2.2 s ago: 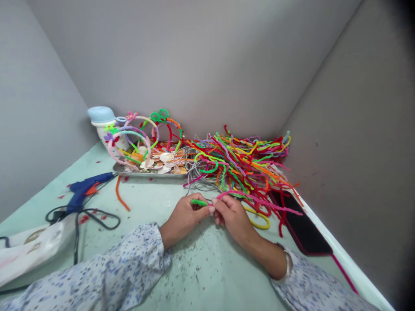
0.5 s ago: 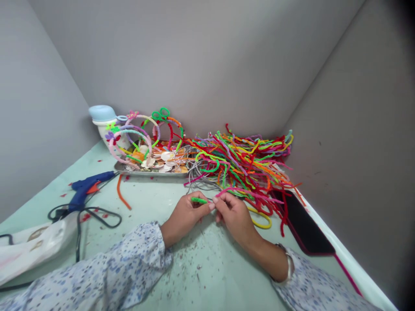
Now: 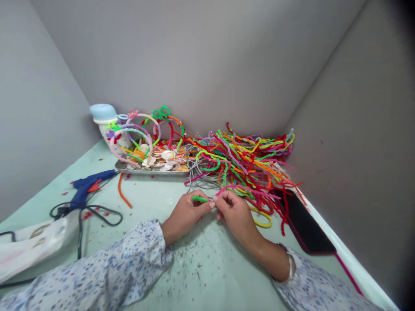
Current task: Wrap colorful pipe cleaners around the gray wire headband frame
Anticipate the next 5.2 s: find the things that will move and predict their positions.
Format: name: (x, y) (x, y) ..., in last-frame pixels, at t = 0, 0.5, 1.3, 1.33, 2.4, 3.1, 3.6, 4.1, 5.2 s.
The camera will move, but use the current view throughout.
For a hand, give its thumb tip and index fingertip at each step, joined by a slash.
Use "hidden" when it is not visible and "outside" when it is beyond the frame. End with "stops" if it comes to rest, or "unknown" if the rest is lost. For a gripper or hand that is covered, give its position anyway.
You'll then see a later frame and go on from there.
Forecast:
pink pipe cleaner: (245, 188) (244, 186) (242, 186) (242, 186) (237, 182) (236, 186) (232, 190) (231, 189) (213, 207)

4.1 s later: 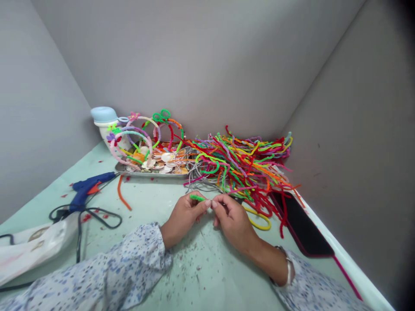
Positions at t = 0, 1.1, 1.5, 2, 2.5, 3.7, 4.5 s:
wire headband frame partly wrapped in green: (202, 199) (203, 199) (202, 199) (201, 198) (199, 198) (197, 194) (195, 193)
pink pipe cleaner: (230, 192) (212, 210) (212, 210) (212, 209) (211, 212) (210, 218) (209, 222)
left hand: (212, 201)/(208, 208) (213, 202)/(207, 209) (213, 200)/(209, 212) (212, 198)/(208, 215) (211, 200)/(206, 216) (206, 194)/(204, 205) (205, 191)/(201, 206)
right hand: (213, 203)/(213, 208) (215, 202)/(214, 213) (215, 201)/(213, 209) (215, 203)/(212, 206) (215, 203)/(211, 207) (211, 210)/(207, 199) (214, 211)/(209, 197)

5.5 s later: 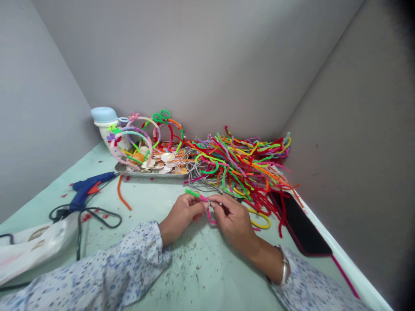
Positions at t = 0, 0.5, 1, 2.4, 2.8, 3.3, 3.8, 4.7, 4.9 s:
pink pipe cleaner: (211, 221) (211, 222) (210, 224) (219, 223) (235, 240) (239, 240) (240, 239) (249, 229) (235, 235)
left hand: (210, 203)/(203, 213) (209, 204)/(202, 214) (205, 194)/(203, 213) (210, 198)/(203, 208) (211, 199)/(204, 208) (213, 201)/(207, 208) (212, 201)/(207, 209) (211, 202)/(205, 210) (207, 198)/(201, 207)
right hand: (216, 204)/(207, 200) (216, 205)/(206, 200) (214, 205)/(207, 203) (214, 207)/(208, 204) (215, 204)/(209, 206) stops

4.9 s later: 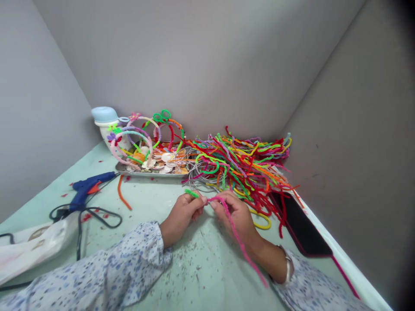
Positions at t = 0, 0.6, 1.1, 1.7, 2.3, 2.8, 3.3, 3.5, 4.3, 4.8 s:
pink pipe cleaner: (236, 235) (241, 230) (246, 224) (250, 214) (248, 198) (236, 178) (227, 174) (226, 174) (226, 175) (223, 178)

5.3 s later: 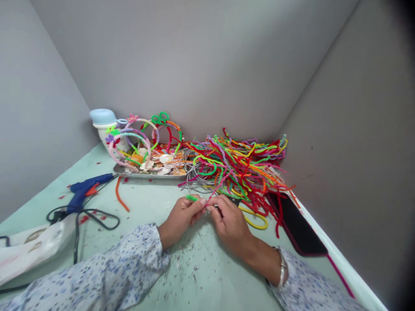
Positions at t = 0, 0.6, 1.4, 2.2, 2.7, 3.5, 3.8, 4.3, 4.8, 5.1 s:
pink pipe cleaner: (219, 185) (217, 184) (207, 200) (206, 202) (204, 205) (204, 201) (204, 202) (205, 211) (206, 216) (206, 214)
left hand: (208, 199)/(202, 213) (207, 199)/(203, 214) (211, 202)/(208, 205) (212, 205)/(207, 212) (210, 206)/(204, 214) (211, 203)/(204, 213) (212, 202)/(206, 212) (207, 203)/(204, 210) (205, 205)/(202, 210) (204, 196)/(200, 212)
right hand: (211, 207)/(206, 208) (209, 204)/(208, 212) (212, 204)/(208, 199) (212, 204)/(209, 206) (211, 206)/(207, 207) (211, 205)/(206, 207) (211, 205)/(206, 206) (211, 203)/(207, 202) (212, 204)/(203, 203) (211, 204)/(202, 204)

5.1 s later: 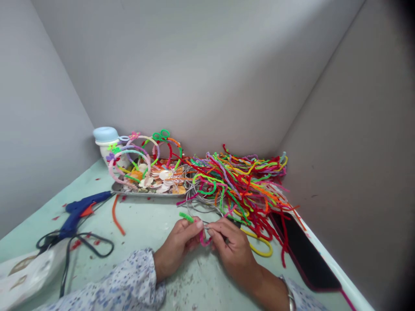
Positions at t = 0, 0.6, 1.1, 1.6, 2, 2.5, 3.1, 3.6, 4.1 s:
wire headband frame partly wrapped in green: (192, 220) (190, 221) (192, 220) (192, 225) (200, 227) (196, 231) (202, 233) stops
pink pipe cleaner: (206, 243) (206, 246) (208, 240) (214, 239) (215, 235) (220, 234) (223, 219) (222, 214) (222, 214)
left hand: (204, 222)/(199, 240) (204, 220)/(198, 241) (204, 218)/(201, 230) (207, 224)/(208, 235) (213, 231)/(211, 232) (210, 230)/(211, 233) (212, 237)/(212, 236) stops
right hand: (211, 230)/(202, 230) (211, 231)/(204, 233) (213, 230)/(208, 236) (222, 231)/(220, 222) (221, 231)/(219, 223) (221, 237)/(221, 231) (220, 238)/(220, 243) (218, 240)/(213, 230) (218, 239)/(212, 236)

